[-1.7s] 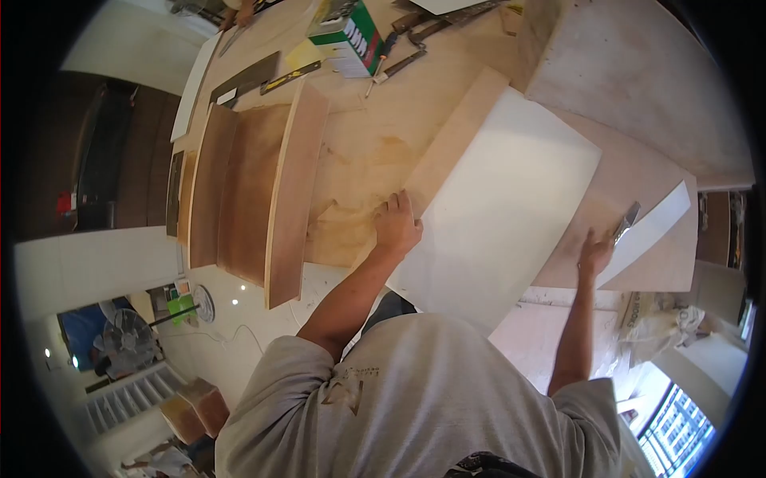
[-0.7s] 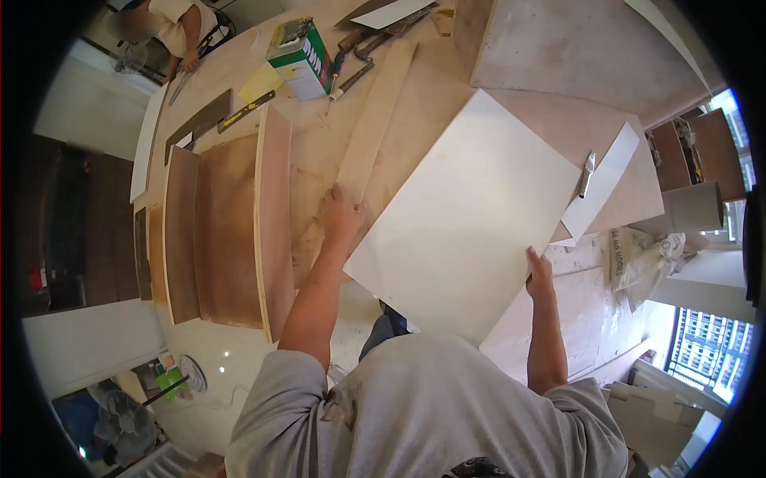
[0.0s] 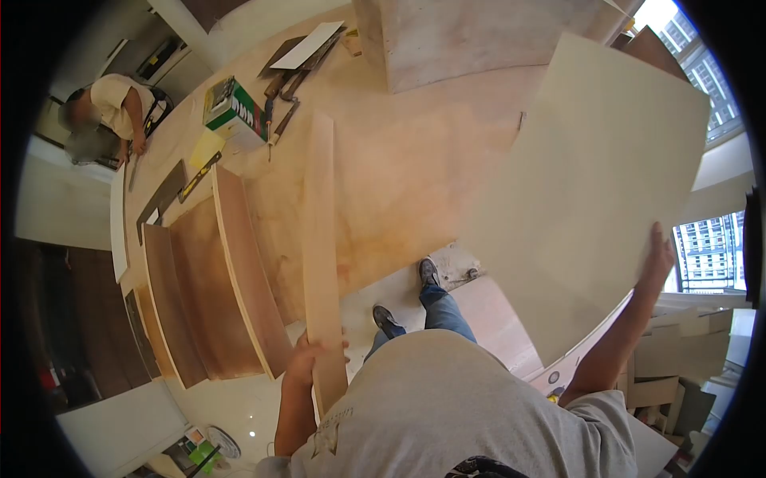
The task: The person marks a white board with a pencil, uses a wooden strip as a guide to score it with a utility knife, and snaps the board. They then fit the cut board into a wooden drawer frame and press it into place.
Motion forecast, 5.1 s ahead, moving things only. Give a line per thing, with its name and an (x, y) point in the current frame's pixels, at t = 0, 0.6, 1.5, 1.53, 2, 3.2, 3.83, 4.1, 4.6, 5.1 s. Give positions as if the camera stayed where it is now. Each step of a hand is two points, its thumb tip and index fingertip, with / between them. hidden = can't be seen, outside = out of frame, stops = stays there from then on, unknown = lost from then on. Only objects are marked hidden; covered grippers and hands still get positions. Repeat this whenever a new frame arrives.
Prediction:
large white board: (589, 191) (664, 190) (562, 89) (544, 88) (171, 349) (209, 330) (209, 322) (214, 315) (215, 318) (214, 306)
long wooden strip: (321, 257) (460, 162) hidden hidden hidden (367, 164) (367, 164) hidden hidden hidden
pencil: hidden hidden (471, 167) (460, 189) hidden hidden (273, 384) (275, 384) (245, 390) hidden
left hand: (329, 347)/(332, 320) (416, 249)/(419, 200) (457, 156)/(472, 153) (440, 164)/(458, 158) (212, 413)/(210, 391) (226, 387)/(235, 383) (256, 377)/(261, 376) (260, 376)/(265, 374) (232, 386)/(234, 381) (228, 374)/(232, 371)
right hand: (657, 222)/(652, 224) (712, 248)/(712, 256) (709, 179)/(708, 180) (707, 173)/(705, 173) (272, 251)/(269, 200) (236, 270)/(244, 261) (221, 269)/(214, 256) (237, 244)/(235, 223) (210, 235)/(205, 204) (201, 223)/(202, 199)

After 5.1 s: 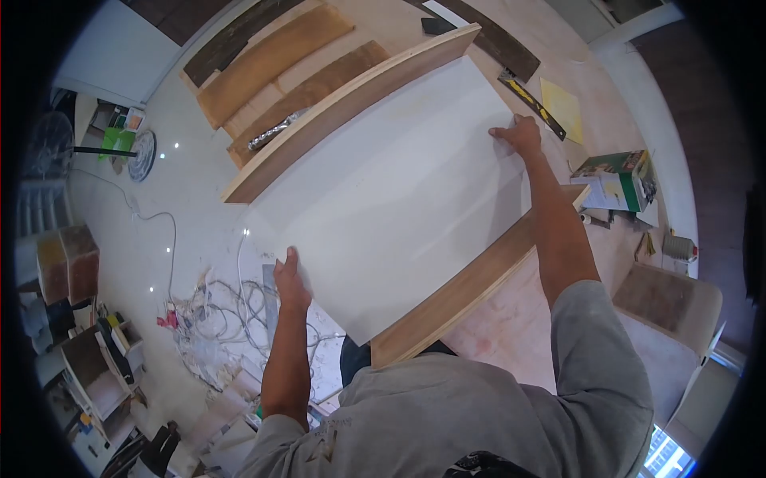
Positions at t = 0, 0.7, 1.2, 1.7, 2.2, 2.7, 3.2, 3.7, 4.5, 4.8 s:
large white board: (393, 197) (393, 206) (380, 231) (381, 218) (388, 208) (383, 198) (386, 198) (385, 195) (390, 195) (384, 193)
pencil: hidden hidden hidden hidden hidden hidden (280, 261) (280, 264) (246, 214) (241, 218)
left hand: (291, 249)/(292, 242) (292, 247)/(291, 239) (362, 343)/(359, 352) (360, 331)/(355, 332) (284, 240)/(284, 243) (282, 229)/(282, 224) (270, 242)/(275, 242) (269, 243)/(272, 244) (259, 207)/(253, 205) (254, 214)/(249, 211)
right hand: (491, 132)/(517, 123) (493, 129)/(514, 116) (429, 275)/(412, 206) (427, 248)/(426, 185) (389, 130)/(410, 88) (474, 107)/(496, 96) (474, 115)/(498, 95) (474, 112)/(498, 90) (467, 65)/(474, 68) (473, 57)/(476, 67)

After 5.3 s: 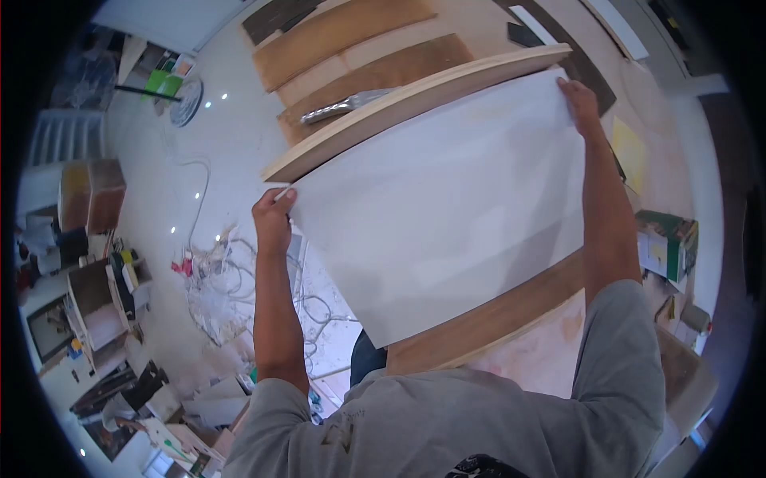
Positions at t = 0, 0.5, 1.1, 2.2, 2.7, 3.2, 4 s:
large white board: (443, 203) (452, 210) (439, 233) (443, 230) (460, 244) (484, 291) (476, 317)
pencil: (283, 194) (310, 254) (345, 316) hidden hidden hidden hidden
left hand: (287, 195)/(286, 191) (301, 233)/(317, 229) (339, 292)/(345, 291) (361, 310)/(366, 301) (357, 334)/(366, 327) (387, 411)/(397, 405) (363, 424)/(366, 416)
right hand: (559, 78)/(559, 88) (566, 114)/(568, 125) (582, 155)/(593, 163) (600, 183)/(613, 196) (634, 197)/(642, 209) (640, 262)/(629, 245) (524, 382)/(541, 357)

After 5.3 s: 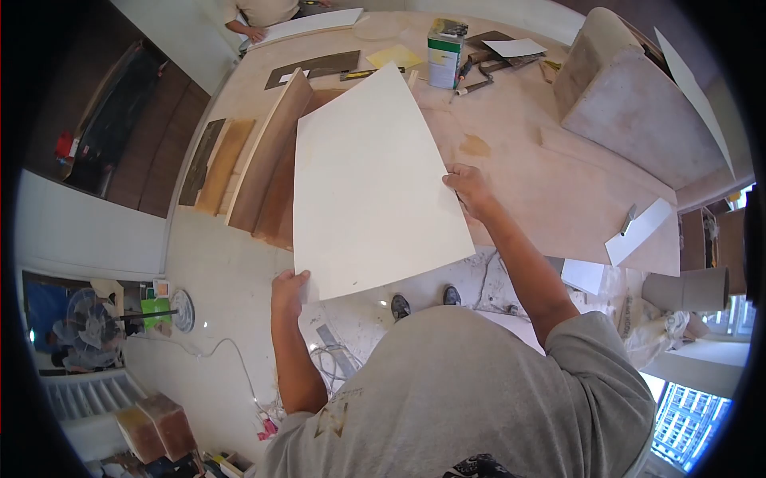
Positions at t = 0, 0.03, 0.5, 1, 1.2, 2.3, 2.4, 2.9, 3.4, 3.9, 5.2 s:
large white board: (371, 191) (373, 193) (383, 189) (473, 166) (519, 205) (519, 195) stops
wooden drawer frame: (283, 167) (283, 167) (283, 167) (283, 167) (283, 167) (318, 170) (313, 168) (292, 159) (320, 127) (339, 110) (347, 113)
left hand: (308, 272)/(307, 273) (310, 274)/(309, 275) (334, 270)/(334, 261) (470, 278)/(470, 278) (499, 281)/(500, 284) (239, 236)/(221, 236) (239, 221)/(222, 219) (236, 203)/(231, 205) (253, 168)/(249, 174) (268, 141)/(264, 146) (288, 190)/(286, 196)
right hand: (445, 181)/(439, 176) (448, 180)/(441, 176) (468, 199)/(463, 196) (572, 176)/(570, 180) (600, 187)/(602, 193) (365, 167)/(391, 156) (370, 168)/(390, 156) (374, 166)/(378, 152) (402, 129)/(403, 119) (415, 105)/(417, 97) (391, 132)/(404, 124)

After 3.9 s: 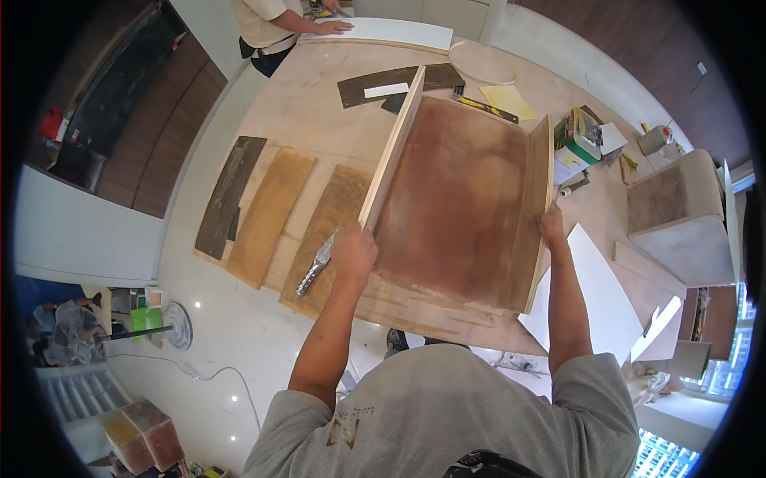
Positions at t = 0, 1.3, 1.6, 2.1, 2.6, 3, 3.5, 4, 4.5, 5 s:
large white board: (595, 299) (595, 299) (595, 299) (595, 299) (589, 326) (579, 338) (581, 319) (579, 318) (580, 317) (577, 309)
left hand: (368, 229)/(358, 232) (400, 311)/(393, 314) (452, 378)/(443, 379) (518, 347)/(510, 346) (520, 315)/(518, 314) (504, 371)/(502, 371) (510, 363)/(506, 364) (507, 359)/(503, 358) (508, 355)/(505, 354) (507, 350)/(503, 349)
right hand: (538, 214)/(538, 201) (521, 254)/(531, 243) (540, 305)/(548, 287) (604, 387)/(613, 387) (600, 397)/(598, 397) (608, 388)/(609, 389) (615, 369)/(612, 368) (609, 368)/(605, 367) (607, 371)/(605, 364) (610, 360)/(607, 355)

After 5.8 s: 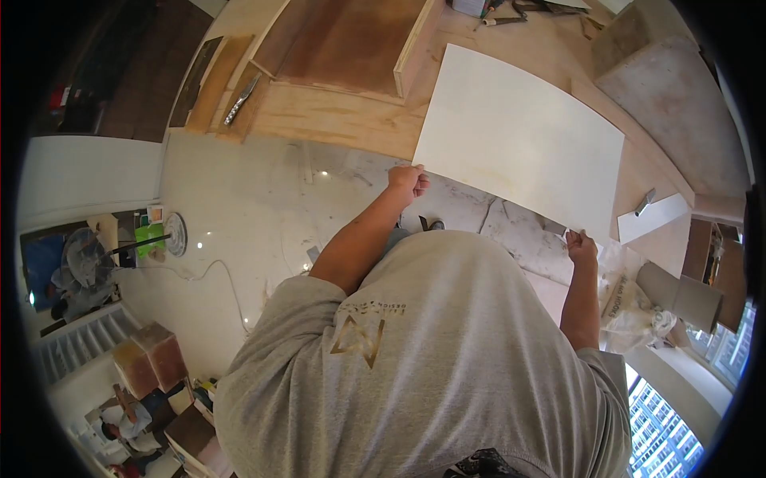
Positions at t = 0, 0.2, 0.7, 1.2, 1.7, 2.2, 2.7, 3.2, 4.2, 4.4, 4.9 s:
pencil: hidden hidden hidden hidden (490, 191) (474, 211) (483, 201) (484, 209) (481, 208) stops
left hand: (422, 166)/(423, 172) (422, 164)/(422, 169) (422, 161)/(422, 166) (425, 167)/(423, 173) (486, 192)/(482, 201) (481, 194)/(480, 201) (489, 207)/(490, 198) (484, 209)/(485, 204) (481, 209)/(479, 202) (478, 209)/(477, 200) (477, 206)/(478, 196)
right hand: (584, 231)/(578, 227) (582, 230)/(577, 227) (582, 228)/(577, 225) (572, 239)/(568, 238) (507, 209)/(501, 210) (484, 216)/(483, 219) stops

